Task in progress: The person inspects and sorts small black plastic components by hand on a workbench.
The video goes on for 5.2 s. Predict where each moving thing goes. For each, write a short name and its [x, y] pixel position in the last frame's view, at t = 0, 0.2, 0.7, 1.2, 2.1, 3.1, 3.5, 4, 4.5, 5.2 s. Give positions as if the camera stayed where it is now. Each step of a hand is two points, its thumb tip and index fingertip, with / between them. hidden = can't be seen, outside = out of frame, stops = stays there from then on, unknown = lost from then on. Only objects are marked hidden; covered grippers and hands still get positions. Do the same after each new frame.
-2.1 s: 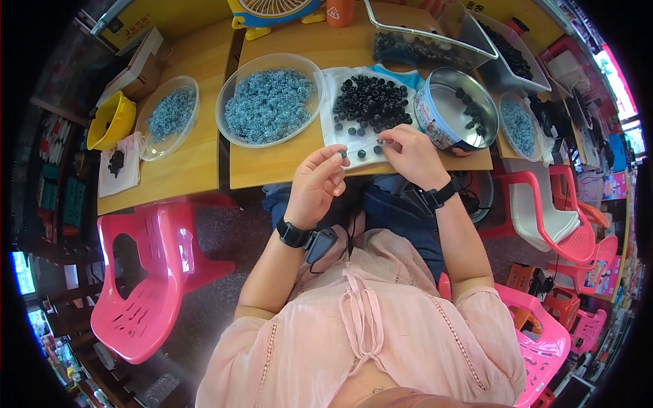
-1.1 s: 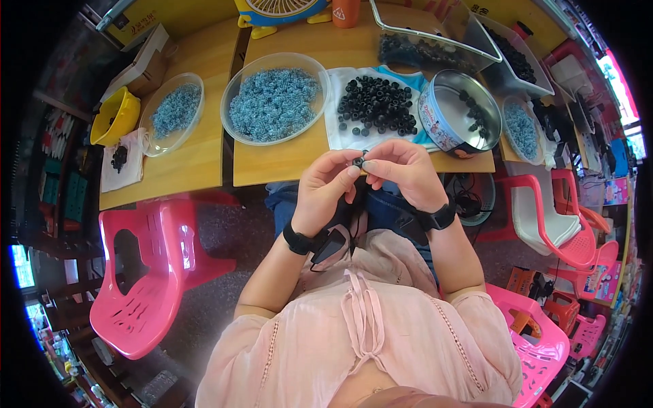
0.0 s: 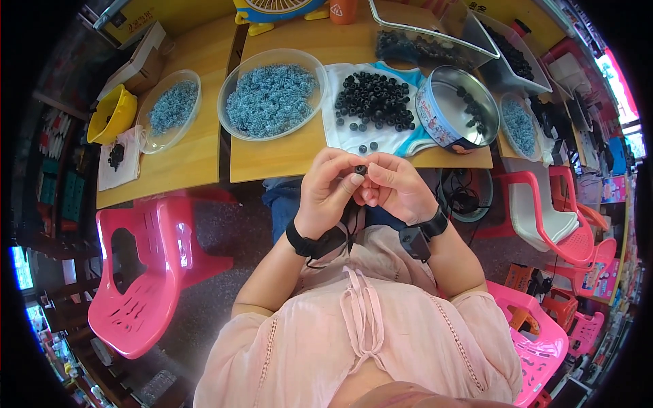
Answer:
small black plastic shell: [353, 126] [353, 126] [353, 126] [353, 126] [353, 126] [354, 127] [343, 149] [338, 144] [338, 142] [330, 140]
left hand: [358, 174]/[363, 162] [355, 173]/[357, 159] [356, 174]/[356, 159] [358, 178]/[362, 163] [359, 181]/[362, 166] [342, 158]/[347, 150] [333, 150]/[346, 148] [329, 146]/[337, 138] [333, 148]/[336, 133] [327, 145]/[332, 136]
right hand: [376, 165]/[363, 168] [375, 163]/[366, 161] [378, 159]/[367, 161] [377, 164]/[360, 165] [372, 168]/[359, 173] [361, 128]/[359, 123] [349, 154]/[345, 142] [324, 96]/[320, 95] [320, 98]/[318, 97] [345, 116]/[345, 109]

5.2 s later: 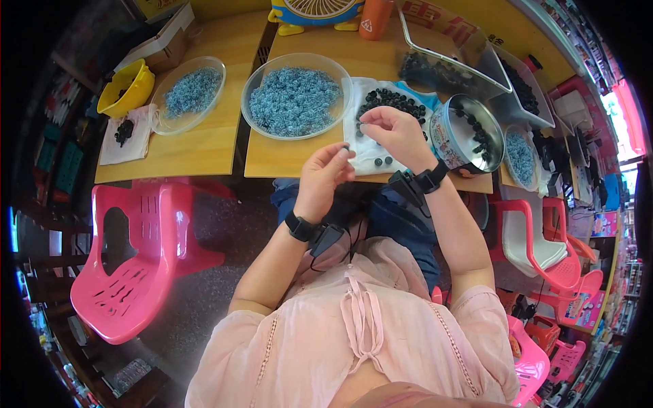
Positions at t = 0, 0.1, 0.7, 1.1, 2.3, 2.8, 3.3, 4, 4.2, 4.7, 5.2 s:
small black plastic shell: [346, 149] [339, 145] [355, 159] [352, 169] [360, 175] [365, 152] stops
small translucent blue insert: [360, 125] [362, 128] [358, 158] [356, 169] hidden [366, 150] stops
left hand: [345, 153]/[350, 146] [337, 149]/[343, 143] [350, 163]/[357, 154] [349, 173]/[357, 165] [355, 172]/[364, 171] [366, 156]/[366, 148] stops
right hand: [366, 128]/[366, 121] [369, 132]/[369, 126] [367, 159]/[362, 152] [370, 173]/[364, 164] [377, 186]/[371, 171] [421, 152]/[418, 148] [391, 124]/[386, 122] [378, 110]/[374, 105] [377, 117]/[375, 113] [411, 159]/[404, 153] [405, 159]/[401, 158]

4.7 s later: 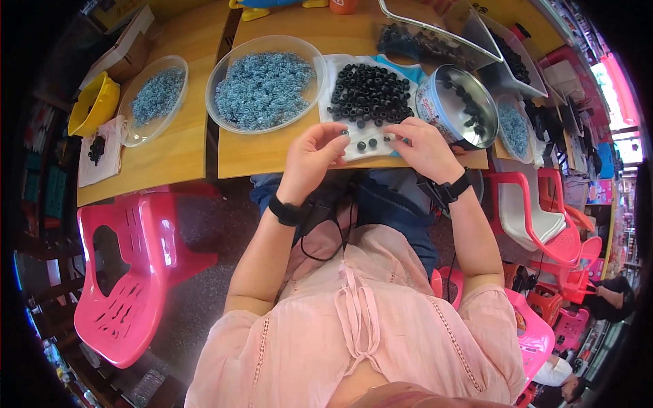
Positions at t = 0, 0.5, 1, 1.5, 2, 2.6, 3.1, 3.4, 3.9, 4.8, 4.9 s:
small black plastic shell: [345, 134] [344, 133] [352, 142] [364, 152] [366, 157] hidden hidden hidden hidden hidden hidden
small black plastic cap: [387, 139] [384, 136] [362, 144] [369, 152] [369, 157] hidden hidden hidden hidden hidden hidden
left hand: [346, 139]/[346, 130] [345, 139]/[344, 130] [353, 148]/[352, 136] [366, 160]/[365, 144] [365, 165]/[364, 149] [354, 173]/[359, 159] [351, 169]/[352, 157] [356, 171]/[361, 158] [339, 140]/[341, 134] stops
right hand: [398, 139]/[389, 133] [391, 139]/[387, 138] [374, 145]/[367, 138] [377, 155]/[370, 142] [378, 161]/[371, 150] [364, 166]/[354, 168] [362, 165]/[355, 172] [371, 167]/[363, 176] [469, 120]/[471, 107] [402, 78]/[402, 80] [404, 78]/[404, 79]

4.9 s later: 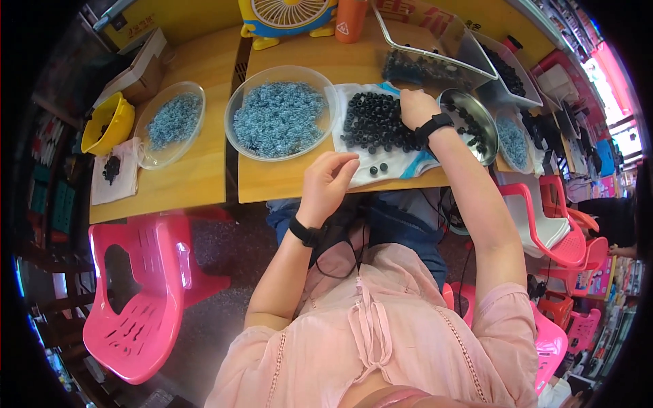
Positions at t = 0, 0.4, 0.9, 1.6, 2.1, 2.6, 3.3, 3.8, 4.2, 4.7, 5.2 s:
small black plastic shell: hidden hidden [351, 139] [337, 145] [330, 151] [335, 156] [368, 172] [370, 170] [375, 182] [343, 154] [340, 155]
small translucent blue insert: hidden hidden hidden hidden hidden [326, 117] [374, 171] [378, 170] [376, 181] [343, 152] [340, 153]
left hand: [355, 164]/[355, 161] [354, 164]/[354, 160] [343, 152]/[352, 152] [328, 144]/[343, 144] [318, 148]/[330, 142] [327, 155]/[334, 147] [372, 181]/[373, 163] [368, 177]/[372, 163] [374, 186]/[379, 178] [342, 159]/[345, 150] [341, 159]/[340, 149]
right hand: [407, 103]/[406, 104] [408, 110]/[407, 109] [367, 138]/[363, 131] [328, 113]/[328, 113] [315, 123]/[316, 120] [338, 125]/[334, 121] [387, 168]/[379, 161] [387, 173]/[381, 166] [384, 188]/[380, 176] [365, 140]/[359, 136] [351, 134]/[351, 131]

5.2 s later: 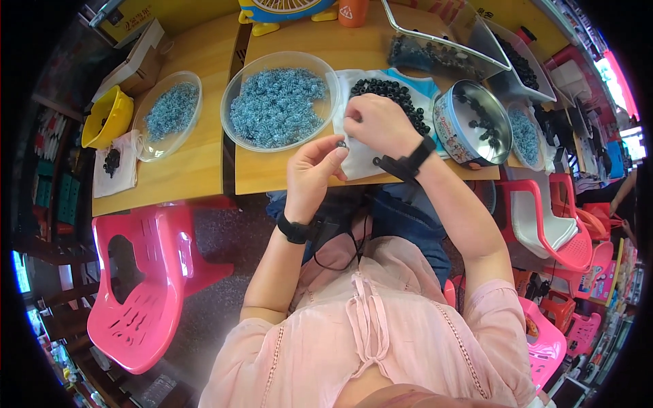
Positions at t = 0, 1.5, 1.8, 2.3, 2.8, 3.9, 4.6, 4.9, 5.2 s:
small black plastic shell: [342, 145] [378, 178] [383, 182] [380, 192] [467, 129] hidden hidden hidden hidden
small black plastic cap: [356, 118] [383, 177] [387, 182] [381, 192] [468, 129] hidden hidden hidden hidden
small black plastic shell: hidden hidden hidden hidden hidden [356, 136] [332, 138] [322, 139] [327, 138]
left hand: [342, 149]/[342, 138] [377, 186]/[382, 168] [383, 192]/[387, 173] [383, 200]/[387, 180] [367, 168]/[366, 149] [347, 145]/[355, 142] [323, 143]/[330, 135] [317, 139]/[323, 131] [323, 140]/[329, 134]
right hand: [354, 122]/[354, 119] [392, 180]/[387, 171] [396, 181]/[389, 167] [393, 189]/[384, 186] [469, 137]/[464, 129] [368, 139]/[366, 126] [340, 149]/[327, 142] [325, 113]/[319, 108] [323, 105]/[324, 100]

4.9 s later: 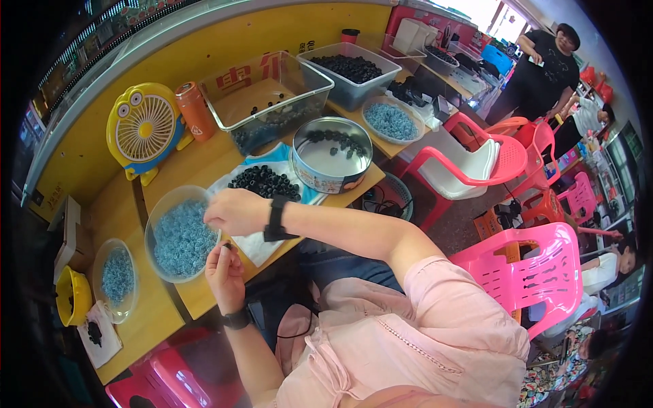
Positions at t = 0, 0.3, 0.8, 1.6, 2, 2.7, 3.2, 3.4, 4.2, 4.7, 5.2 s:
small black plastic shell: [227, 246] [229, 243] [238, 239] [238, 240] [238, 241] [243, 243] [245, 237] [248, 236] [270, 251] [262, 244] [248, 239]
small translucent blue insert: hidden hidden hidden hidden [212, 220] [245, 242] [244, 235] [248, 235] [256, 240] [262, 243] [248, 238]
small black plastic cap: hidden hidden hidden hidden hidden hidden hidden [249, 226] [274, 248] [283, 224] [261, 221]
left hand: [223, 248]/[224, 239] [226, 247]/[229, 239] [233, 244]/[237, 236] unknown
right hand: [215, 226]/[211, 225] [217, 218]/[216, 214] [219, 215]/[217, 214] [221, 214]/[220, 213] [214, 216]/[213, 212] [251, 240]/[247, 238] [260, 225]/[255, 222] [260, 225]/[255, 223] [277, 240]/[272, 240] [285, 220]/[282, 220] [268, 217]/[267, 217]

